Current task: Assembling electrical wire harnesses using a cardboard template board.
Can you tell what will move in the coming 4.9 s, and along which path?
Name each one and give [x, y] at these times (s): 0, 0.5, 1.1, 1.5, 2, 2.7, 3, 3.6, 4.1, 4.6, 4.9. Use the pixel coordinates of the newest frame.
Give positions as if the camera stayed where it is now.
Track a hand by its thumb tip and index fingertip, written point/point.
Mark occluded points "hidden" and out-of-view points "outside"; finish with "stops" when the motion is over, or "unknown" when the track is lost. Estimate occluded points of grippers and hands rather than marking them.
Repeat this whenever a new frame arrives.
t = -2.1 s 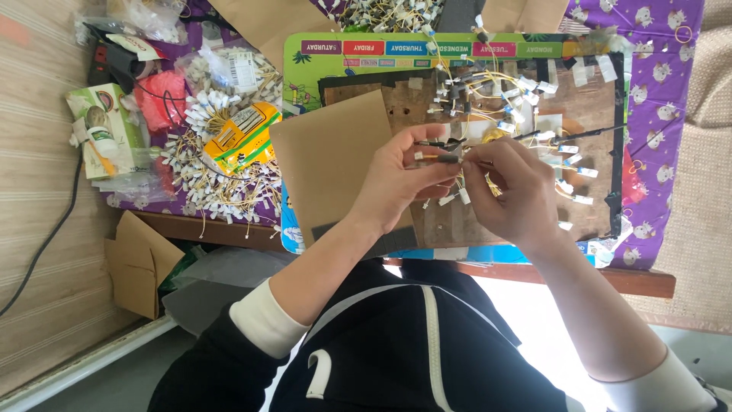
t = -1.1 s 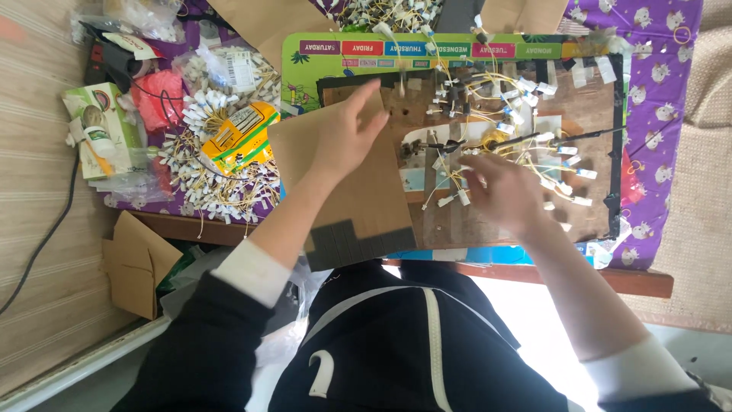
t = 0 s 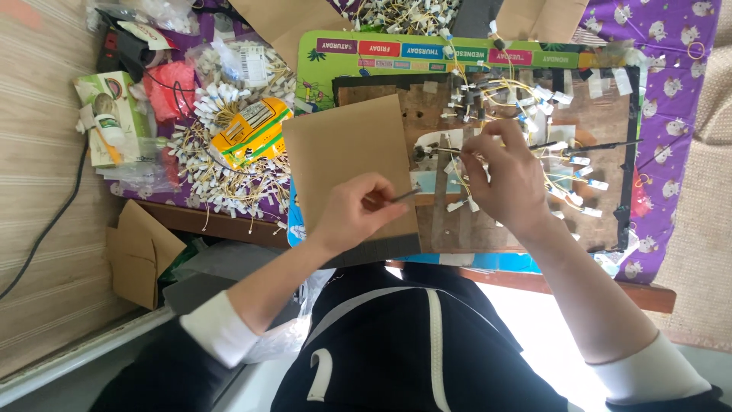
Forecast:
yellow wire harness with white connectors: [460, 151] [461, 150] [469, 148] [477, 170] [479, 173] [487, 175] [434, 71] hidden hidden hidden hidden
yellow wire harness with white connectors: hidden hidden hidden hidden hidden hidden hidden [459, 168] [451, 148] stops
gray foam strip: [404, 196] [448, 159] [459, 151] [475, 176] [479, 171] hidden hidden hidden hidden hidden hidden
gray foam strip: hidden hidden hidden hidden hidden hidden [338, 237] [352, 232] [364, 228] [449, 163] [451, 157]
left hand: [407, 211]/[392, 201] [452, 169]/[438, 174] [441, 158]/[458, 182] [471, 185]/[472, 158] [450, 141]/[462, 131] [500, 188]/[498, 143] [399, 100]/[377, 62] [339, 241]/[339, 230] [372, 235]/[358, 220] [452, 172]/[440, 177] [454, 163]/[441, 171]
right hand: [470, 153]/[470, 152] [468, 153]/[464, 148] [482, 146]/[477, 147] [495, 163]/[491, 167] [503, 174]/[493, 180] [496, 179]/[483, 188] [480, 170]/[471, 168] [451, 169]/[453, 167] [457, 152]/[449, 150] [469, 156]/[462, 123] [471, 157]/[465, 131]

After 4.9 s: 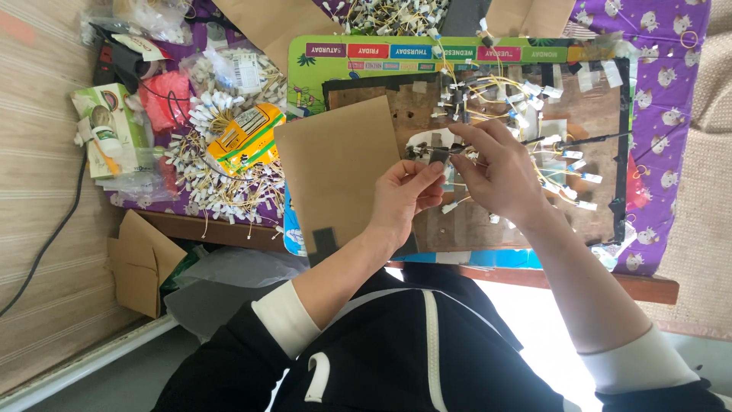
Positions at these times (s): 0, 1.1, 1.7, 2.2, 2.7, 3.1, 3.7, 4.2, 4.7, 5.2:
yellow wire harness with white connectors: [444, 152] [460, 169] [459, 173] [469, 185] [450, 78] hidden hidden hidden hidden hidden
yellow wire harness with white connectors: hidden hidden hidden hidden hidden [480, 198] [437, 150] [449, 148] [448, 153] [446, 159]
gray foam strip: [438, 158] [460, 166] [459, 174] [473, 185] hidden hidden hidden hidden hidden hidden
gray foam strip: [324, 240] [324, 240] [324, 240] [324, 240] [324, 240] [352, 222] [401, 191] [449, 160] [444, 154] [444, 147]
left hand: [442, 163]/[431, 172] [466, 175]/[441, 124] [450, 168]/[452, 123] [481, 222]/[479, 132] [416, 100]/[411, 59] [326, 257]/[336, 229] [338, 248]/[322, 238] [449, 170]/[439, 177] [447, 157]/[433, 170] [390, 116]/[455, 149]
right hand: [459, 156]/[453, 131] [477, 173]/[475, 174] [476, 176]/[472, 179] [487, 184]/[481, 193] [491, 179]/[480, 180] [479, 190]/[481, 194] [447, 152]/[446, 154] [465, 158]/[458, 138] [464, 156]/[457, 149] [463, 159]/[458, 159]

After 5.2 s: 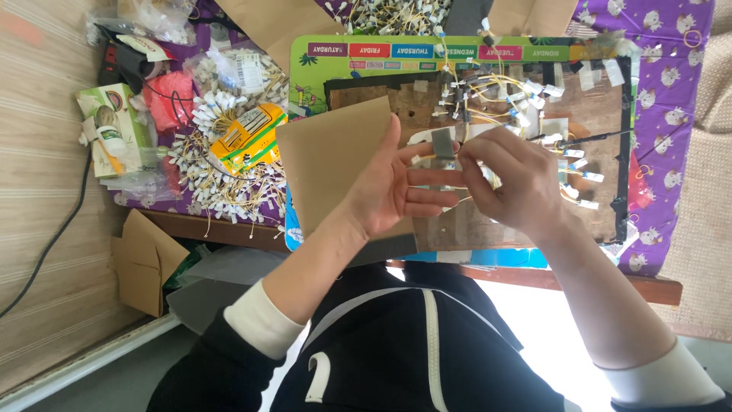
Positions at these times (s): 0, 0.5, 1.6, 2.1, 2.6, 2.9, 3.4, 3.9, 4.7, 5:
yellow wire harness with white connectors: [446, 157] [453, 173] [443, 77] [422, 72] stops
yellow wire harness with white connectors: hidden hidden hidden hidden [477, 187] [482, 153] [445, 149] [448, 147] [449, 146] [449, 166]
gray foam strip: [443, 144] [459, 175] hidden hidden hidden hidden hidden hidden hidden hidden
gray foam strip: hidden hidden hidden hidden hidden hidden [368, 208] [441, 157] [443, 150] [448, 153]
left hand: [390, 113]/[454, 147] [457, 197]/[458, 159] [424, 86]/[424, 64] [319, 256]/[331, 232] [319, 254]/[321, 237] [316, 258]/[311, 243] [374, 217]/[357, 211] [442, 165]/[428, 170] [434, 151]/[441, 185] [406, 122]/[459, 150]
right hand: [463, 157]/[457, 157] [465, 172]/[460, 176] [490, 174]/[480, 176] [471, 190]/[469, 182] [472, 192]/[476, 192] [491, 161]/[488, 153] [446, 150]/[444, 151] [462, 151]/[455, 138] [464, 145]/[461, 145] [473, 158]/[470, 166]

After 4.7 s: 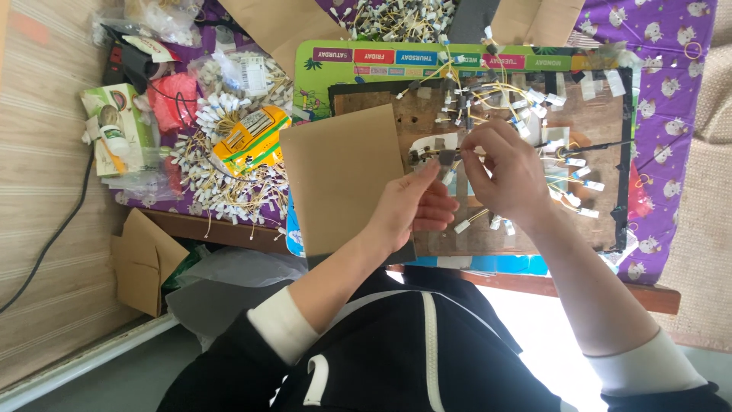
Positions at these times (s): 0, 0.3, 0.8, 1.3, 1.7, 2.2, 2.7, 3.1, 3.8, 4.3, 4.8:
yellow wire harness with white connectors: [452, 152] [453, 173] [457, 181] [460, 181] [438, 83] [421, 71] stops
yellow wire harness with white connectors: hidden hidden hidden hidden hidden [514, 177] [511, 173] [441, 153] [456, 154] [450, 154] [451, 157]
gray foam strip: [447, 157] [452, 161] [458, 174] [462, 180] hidden hidden hidden hidden hidden hidden hidden
gray foam strip: hidden hidden hidden hidden hidden hidden hidden [411, 242] [467, 185] [446, 163] [445, 160]
left hand: [438, 158]/[444, 191] [411, 129]/[462, 157] [441, 159]/[451, 138] [469, 199]/[470, 137] [443, 123]/[452, 108] [346, 236]/[353, 220] [404, 264]/[408, 250] [430, 234]/[421, 250] [469, 190]/[465, 181] [445, 166]/[437, 173] [447, 163]/[439, 176]
right hand: [467, 152]/[464, 153] [477, 166]/[473, 173] [487, 180]/[480, 181] [480, 178]/[480, 189] [541, 145]/[537, 123] [509, 183]/[509, 185] [516, 175]/[519, 162] [443, 153]/[442, 150] [459, 160]/[462, 128] [462, 160]/[458, 141] [462, 161]/[459, 148]

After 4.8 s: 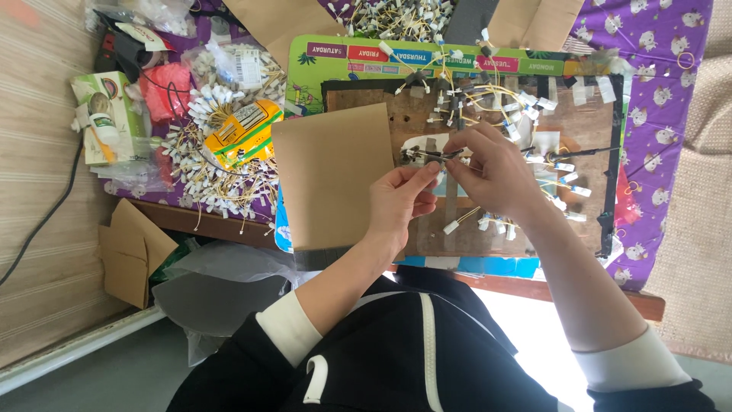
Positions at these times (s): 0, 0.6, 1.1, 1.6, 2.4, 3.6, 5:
yellow wire harness with white connectors: [441, 159] [448, 153] [440, 164] [443, 184] [423, 186] hidden hidden
yellow wire harness with white connectors: hidden hidden hidden hidden hidden [497, 207] [439, 145]
gray foam strip: [436, 162] [446, 137] [443, 168] [446, 187] [418, 190] hidden hidden
left hand: [438, 165]/[430, 178] [412, 129]/[450, 147] [451, 184]/[451, 152] [453, 203]/[447, 184] [406, 185]/[421, 144] [397, 199]/[393, 190] [421, 194]/[412, 183]
right hand: [453, 163]/[450, 150] [465, 158]/[455, 153] [461, 167]/[456, 167] [465, 184]/[464, 188] [436, 195]/[433, 200] [494, 214]/[492, 208] [446, 156]/[441, 135]

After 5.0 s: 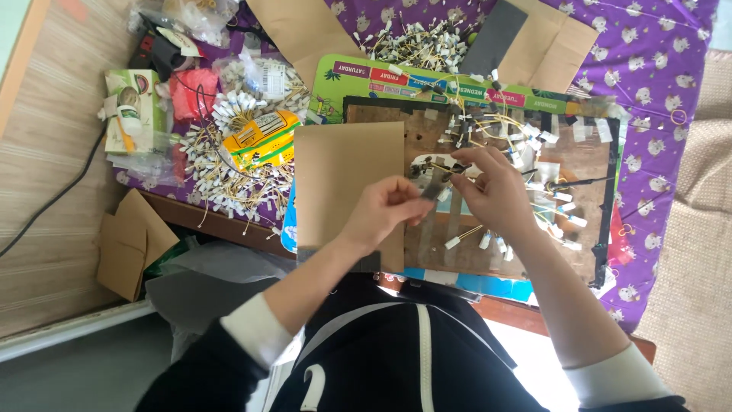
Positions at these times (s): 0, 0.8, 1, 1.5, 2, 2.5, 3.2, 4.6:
yellow wire harness with white connectors: [448, 168] [451, 169] [450, 169] [467, 186] [471, 190] [430, 102] [431, 84] [431, 84]
yellow wire harness with white connectors: hidden hidden hidden hidden hidden hidden [494, 205] [452, 170]
gray foam strip: [432, 190] [443, 168] [443, 170] [464, 193] [469, 190] hidden hidden hidden
left hand: [431, 207]/[423, 197] [449, 173]/[433, 184] [453, 170]/[431, 182] [459, 183]/[471, 175] [457, 180]/[466, 149] [433, 112]/[437, 99] [368, 266]/[369, 264] [442, 184]/[437, 184]
right hand: [457, 176]/[454, 155] [456, 174]/[455, 156] [460, 171]/[458, 168] [479, 185]/[472, 189] [489, 196]/[483, 194] [541, 172]/[531, 174] [495, 205]/[494, 205] [457, 176]/[457, 160]

